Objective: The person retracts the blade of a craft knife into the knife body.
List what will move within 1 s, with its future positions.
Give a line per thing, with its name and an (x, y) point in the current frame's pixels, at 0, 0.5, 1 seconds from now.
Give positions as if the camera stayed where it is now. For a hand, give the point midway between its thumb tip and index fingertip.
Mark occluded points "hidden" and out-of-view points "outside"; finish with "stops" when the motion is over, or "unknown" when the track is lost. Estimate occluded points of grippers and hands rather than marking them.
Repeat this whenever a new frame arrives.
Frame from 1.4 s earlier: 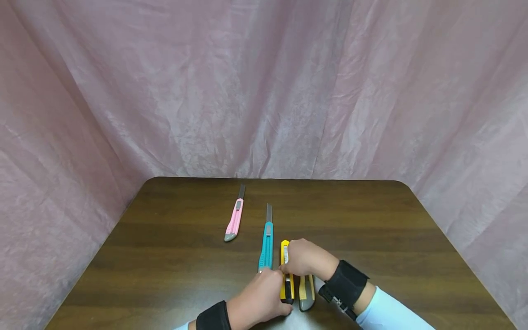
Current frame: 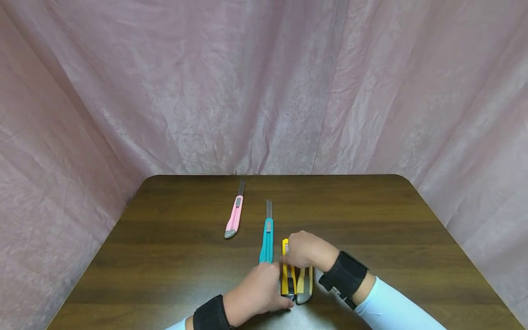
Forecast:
left hand: (285, 289) (264, 254) (265, 248)
right hand: (286, 260) (278, 227) (279, 225)

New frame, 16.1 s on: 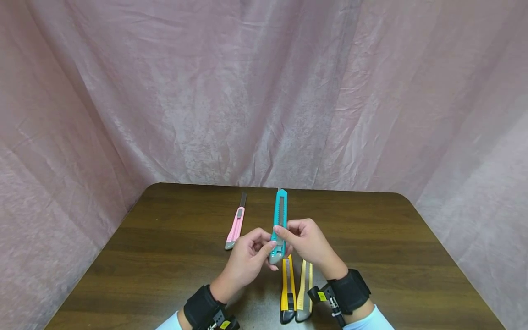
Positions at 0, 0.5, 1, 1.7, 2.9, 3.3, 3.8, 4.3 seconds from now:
teal craft knife: (280, 226) (279, 227) (279, 227) (277, 227) (272, 282) stops
left hand: (275, 243) (275, 244) (274, 243) (274, 244) (271, 300) (271, 300) (250, 267) (234, 241)
right hand: (274, 234) (272, 236) (272, 240) (271, 242) (274, 282) (273, 281) (278, 257) (289, 236)

